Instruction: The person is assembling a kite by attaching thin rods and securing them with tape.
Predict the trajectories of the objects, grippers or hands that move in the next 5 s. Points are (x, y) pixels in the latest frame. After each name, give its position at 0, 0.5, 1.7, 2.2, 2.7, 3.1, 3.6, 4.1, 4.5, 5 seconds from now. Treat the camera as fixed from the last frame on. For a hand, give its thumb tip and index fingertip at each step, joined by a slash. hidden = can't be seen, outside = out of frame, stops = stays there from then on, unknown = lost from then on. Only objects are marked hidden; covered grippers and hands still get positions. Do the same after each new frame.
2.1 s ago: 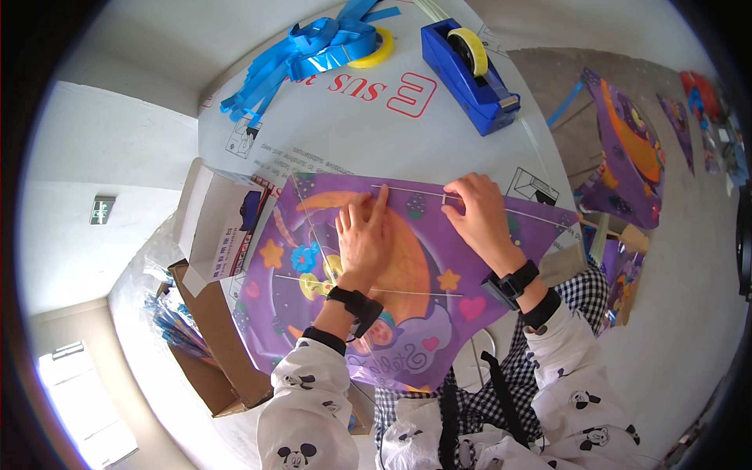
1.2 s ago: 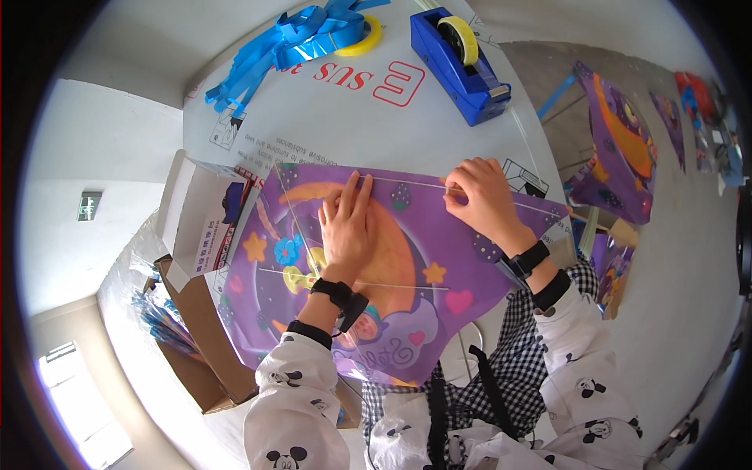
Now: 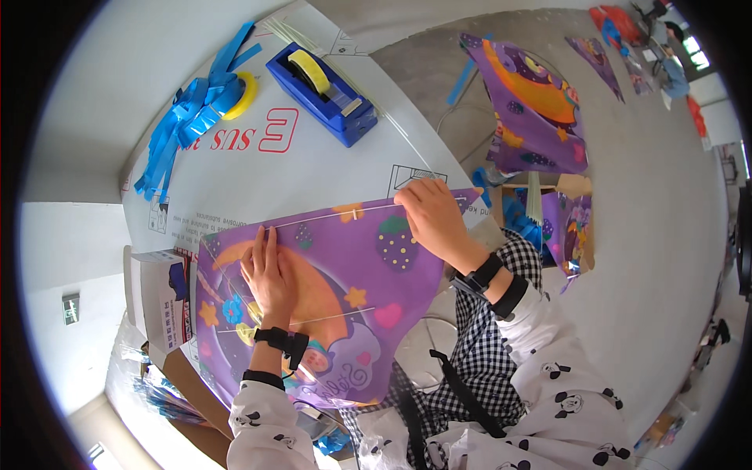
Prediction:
left hand: (279, 256)/(273, 231) (275, 259)/(270, 233) (279, 257)/(270, 232) (280, 258)/(255, 232) (279, 257)/(255, 232) (280, 257)/(257, 232) (281, 257)/(258, 232) (281, 258)/(270, 231) stops

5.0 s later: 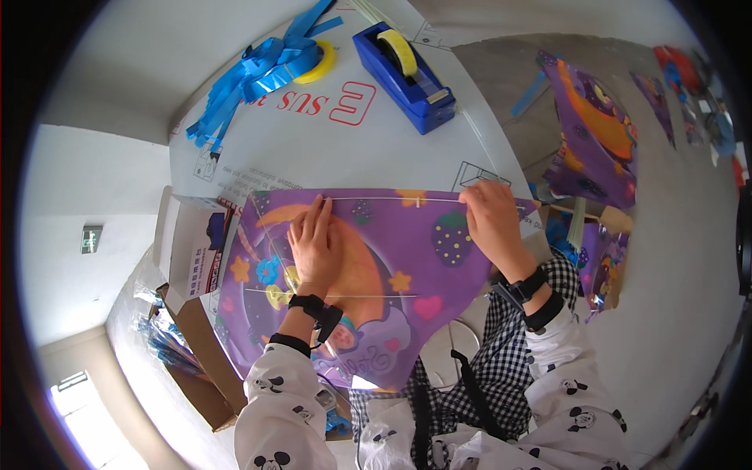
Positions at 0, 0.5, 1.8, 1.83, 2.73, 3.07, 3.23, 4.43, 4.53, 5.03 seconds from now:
left hand: (331, 228)/(329, 202) (327, 227)/(326, 203) (331, 227)/(328, 204) (331, 227)/(328, 204) (331, 227)/(328, 203) (331, 226)/(325, 202) (324, 229)/(312, 200) (338, 228)/(333, 210) (334, 222)/(330, 207) (337, 220)/(330, 203)
right hand: (472, 205)/(468, 201) (468, 209)/(466, 201) (422, 206)/(424, 197) (422, 206)/(424, 197) (432, 213)/(431, 183) (471, 217)/(473, 184) (489, 223)/(491, 191) (465, 217)/(469, 210) stops

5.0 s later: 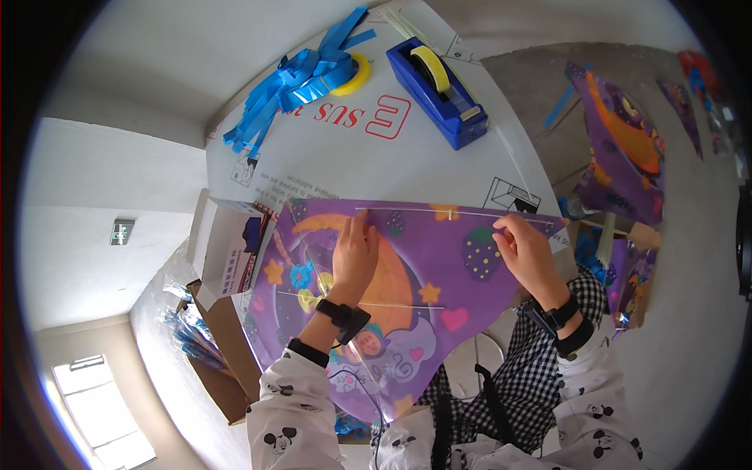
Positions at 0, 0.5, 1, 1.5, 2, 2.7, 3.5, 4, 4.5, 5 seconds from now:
long clear tape strip: hidden hidden hidden (453, 89) (527, 202) (535, 224) (445, 229) (446, 226) (452, 211) (449, 210)
left hand: (373, 229)/(366, 212) (429, 224)/(427, 207) (462, 137)/(474, 128) (463, 138)/(476, 126) (451, 125)/(468, 123) (457, 108)/(465, 120) (299, 186)/(301, 172) (318, 213)/(320, 208) (332, 205)/(333, 207) (341, 204)/(339, 205)
right hand: (499, 233)/(503, 226) (482, 105)/(487, 99) (452, 96)/(454, 104) (459, 90)/(464, 105) (569, 285)/(565, 290) (572, 340)/(571, 338) (580, 274)/(577, 270) (562, 244)/(563, 241) (557, 220)/(562, 216) (555, 220)/(567, 213)

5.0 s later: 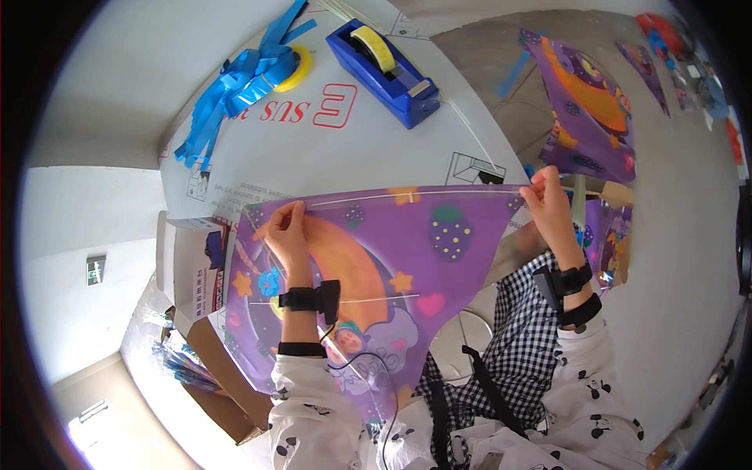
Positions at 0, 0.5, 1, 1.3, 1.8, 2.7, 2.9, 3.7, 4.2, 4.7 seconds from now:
left hand: (300, 203)/(298, 204) (303, 202)/(300, 202) (302, 202)/(301, 202) (304, 202)/(301, 202) (303, 201)/(299, 203) (308, 199)/(286, 198) (298, 201)/(282, 198) (365, 186)/(374, 175) (299, 207)/(299, 197) (402, 196)/(403, 194)
right hand: (524, 189)/(536, 180) (526, 189)/(539, 182) (526, 188)/(538, 181) (523, 188)/(537, 182) (522, 189)/(535, 183) (527, 187)/(540, 185) (531, 186)/(543, 183) (462, 179)/(445, 172) (552, 188)/(550, 181) (423, 190)/(425, 195)

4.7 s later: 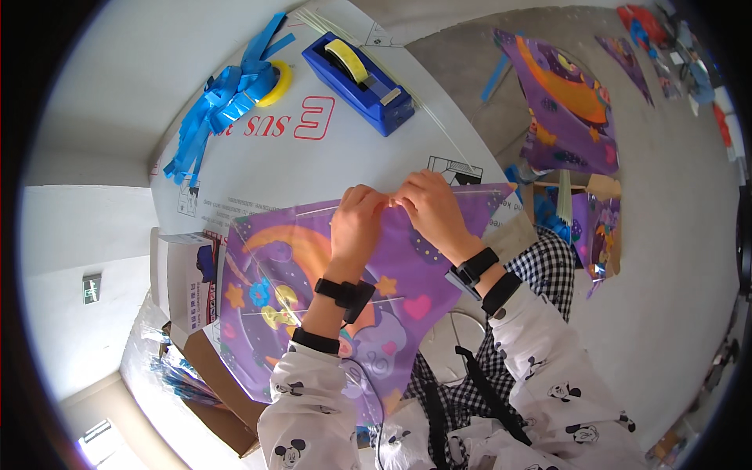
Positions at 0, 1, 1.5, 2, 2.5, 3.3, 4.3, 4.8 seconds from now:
purple printed kite sheet: (334, 280) (342, 285) (336, 284) (340, 272) (334, 282) (357, 259) stops
thin white cross rod: (320, 308) (320, 308) (320, 308) (319, 282) (313, 305) (347, 278) stops
short clear tape piece: hidden hidden hidden hidden hidden hidden (415, 100) (478, 174)
left hand: (383, 204)/(383, 201) (281, 265)/(273, 245) (307, 401)/(283, 388) (320, 352)/(291, 339) (287, 317)/(285, 302) (337, 275)/(335, 286) (336, 275)/(335, 286) (334, 277)/(329, 282)
right hand: (403, 196)/(405, 201) (515, 202)/(517, 185) (413, 291)/(406, 261) (407, 273)/(405, 262) (419, 294)/(419, 297) (386, 80)/(395, 86) (408, 103)/(410, 100) (480, 166)/(484, 157)

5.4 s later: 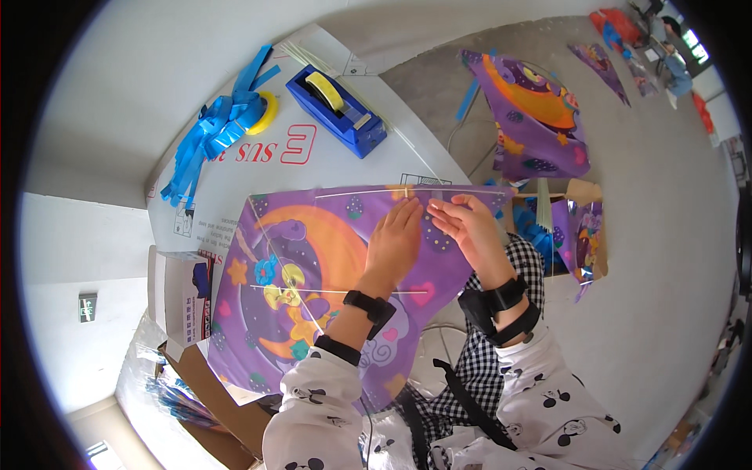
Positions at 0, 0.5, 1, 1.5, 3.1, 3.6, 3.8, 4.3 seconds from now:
left hand: (414, 228)/(420, 206) (406, 225)/(412, 215) (411, 220)/(419, 198) (414, 219)/(425, 198) (425, 241)/(430, 206) (359, 229)/(358, 220) stops
right hand: (450, 203)/(453, 198) (442, 213)/(444, 208) (445, 210)/(445, 208) (445, 207)/(444, 205) (441, 166)/(436, 156) (359, 104)/(368, 112) (358, 105)/(365, 111) (376, 115)/(375, 120)

